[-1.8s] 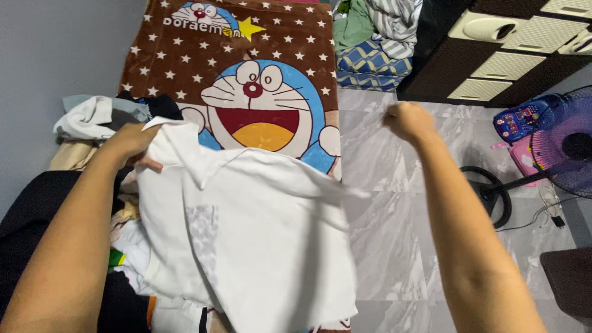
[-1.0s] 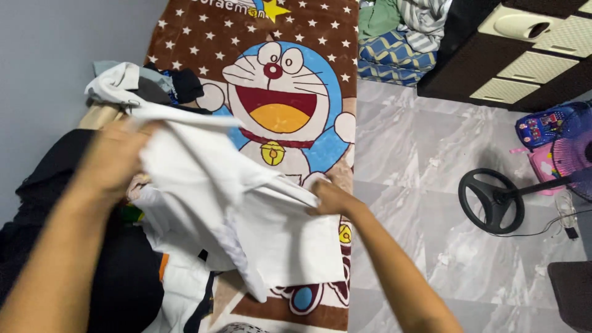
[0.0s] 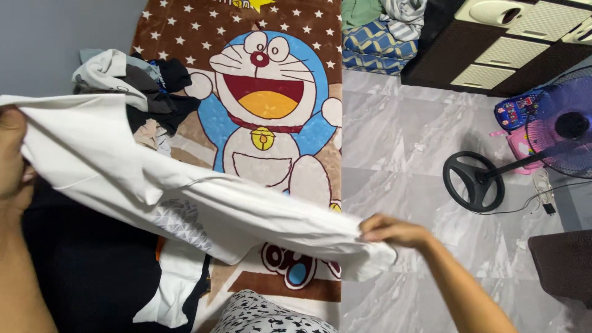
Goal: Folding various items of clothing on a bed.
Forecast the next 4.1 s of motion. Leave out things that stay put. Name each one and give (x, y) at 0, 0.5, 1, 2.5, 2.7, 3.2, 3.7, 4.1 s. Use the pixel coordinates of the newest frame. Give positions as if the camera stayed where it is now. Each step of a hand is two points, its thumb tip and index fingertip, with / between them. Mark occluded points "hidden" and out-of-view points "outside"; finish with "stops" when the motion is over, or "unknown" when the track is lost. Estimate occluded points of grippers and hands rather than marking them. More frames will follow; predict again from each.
white T-shirt with grey print: (199, 199) (251, 196) (311, 79) (242, 162) (241, 157) (246, 164) (250, 185) (288, 275)
left hand: (16, 103)/(47, 118) (116, 98)/(124, 104) unknown
right hand: (374, 238)/(377, 233) (390, 142)/(393, 135) (481, 68)/(482, 72) (342, 160)/(343, 159) (332, 156)/(332, 155) (346, 174)/(342, 176) (424, 159)/(420, 153) (508, 172)/(512, 165)

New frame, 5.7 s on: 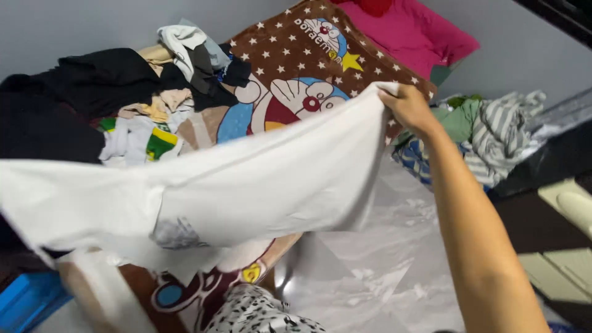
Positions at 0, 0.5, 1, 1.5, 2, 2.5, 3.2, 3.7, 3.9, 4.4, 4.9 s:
white T-shirt with grey print: (213, 194) (221, 158) (228, 129) (263, 174) (257, 165) (246, 168) (246, 176) (248, 168) (251, 171) (250, 164) (238, 163)

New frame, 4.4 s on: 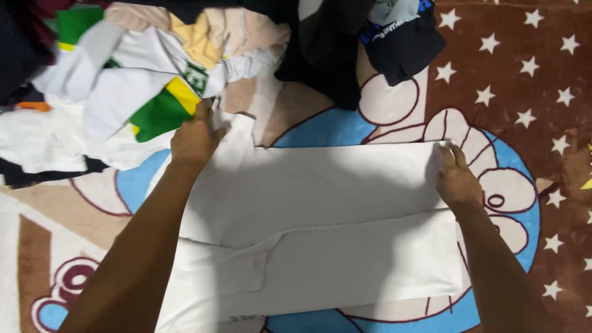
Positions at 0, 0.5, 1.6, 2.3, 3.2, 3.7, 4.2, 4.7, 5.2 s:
white T-shirt with grey print: (310, 227) (287, 235) (317, 271) (309, 267) (318, 266) (273, 276) (264, 289) (203, 301) (203, 280)
left hand: (227, 127)/(209, 106) (105, 172)/(97, 173) (209, 311)/(202, 300) (215, 298)/(180, 282) (340, 286)/(337, 286) (337, 280)/(322, 260) (346, 308)/(329, 284) (144, 321)/(151, 304) (147, 290)/(130, 286)
right hand: (439, 173)/(444, 144) (456, 177)/(451, 163) (264, 283)/(275, 262) (325, 274)/(326, 266) (461, 275)/(475, 261) (382, 285)/(388, 268) (370, 282)/(375, 266) outside/(239, 309) (240, 303)/(257, 280)

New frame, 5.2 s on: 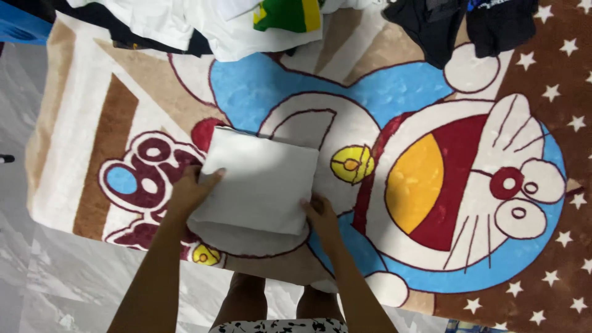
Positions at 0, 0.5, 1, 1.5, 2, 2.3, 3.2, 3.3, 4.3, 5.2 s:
white T-shirt with grey print: (259, 183) (215, 167) (114, 163) (98, 187) (119, 148) stops
white, green and yellow MAPEH shirt: (273, 13) (273, 13) (273, 13) (276, 10) outside outside (496, 325) outside outside (556, 111)
left hand: (221, 170)/(198, 167) (173, 194)/(185, 187) (106, 209)/(99, 206) (132, 132)/(122, 121) (165, 80)/(166, 69) (167, 63)/(170, 46) unknown
right hand: (301, 203)/(311, 194) (234, 136)/(248, 128) (146, 161)/(120, 146) (263, 67)/(271, 70) outside unknown

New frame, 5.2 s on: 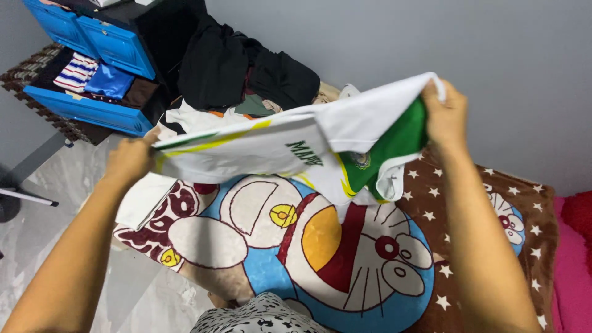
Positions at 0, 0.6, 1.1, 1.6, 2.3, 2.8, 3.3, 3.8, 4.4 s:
white, green and yellow MAPEH shirt: (301, 146) (276, 185) (278, 124) (262, 204) (266, 239) (267, 230) (269, 237) (259, 232) (263, 242)
left hand: (158, 157)/(158, 142) (141, 137)/(139, 135) (114, 114)/(117, 104) (144, 250)/(157, 237) (157, 270)/(163, 265) (180, 257)/(166, 251) (219, 250)/(218, 244) (286, 245)/(282, 240) (214, 240)/(212, 232)
right hand: (423, 82)/(414, 85) (381, 142)/(376, 134) (427, 83)/(418, 91) (384, 255)/(356, 236) (364, 282)/(363, 287) (351, 271)/(355, 277) (347, 261)/(354, 264) (334, 260)/(344, 263) (335, 242)/(341, 243)

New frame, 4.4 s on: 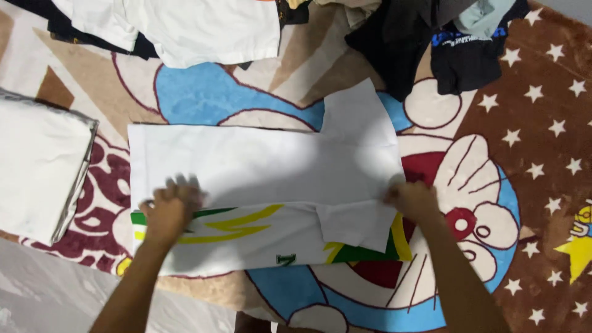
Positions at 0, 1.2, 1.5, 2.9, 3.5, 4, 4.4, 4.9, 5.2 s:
white, green and yellow MAPEH shirt: (273, 190) (258, 208) (253, 217) (303, 218) (306, 225) (357, 227) (363, 209) (332, 231) (201, 201)
left hand: (197, 206)/(191, 190) (130, 208)/(129, 204) (126, 243)/(130, 230) (243, 238)/(233, 222) (232, 222)/(214, 217) (320, 244)/(319, 229) (340, 221)/(323, 208) (311, 250)/(305, 228) (156, 232)/(169, 219)
right hand: (384, 198)/(391, 193) (403, 185)/(407, 192) (377, 223)/(378, 222) (274, 224)/(274, 221) (259, 238)/(277, 220) (388, 226)/(384, 220) (423, 221)/(427, 219) (355, 247)/(344, 231) (212, 220)/(217, 202)

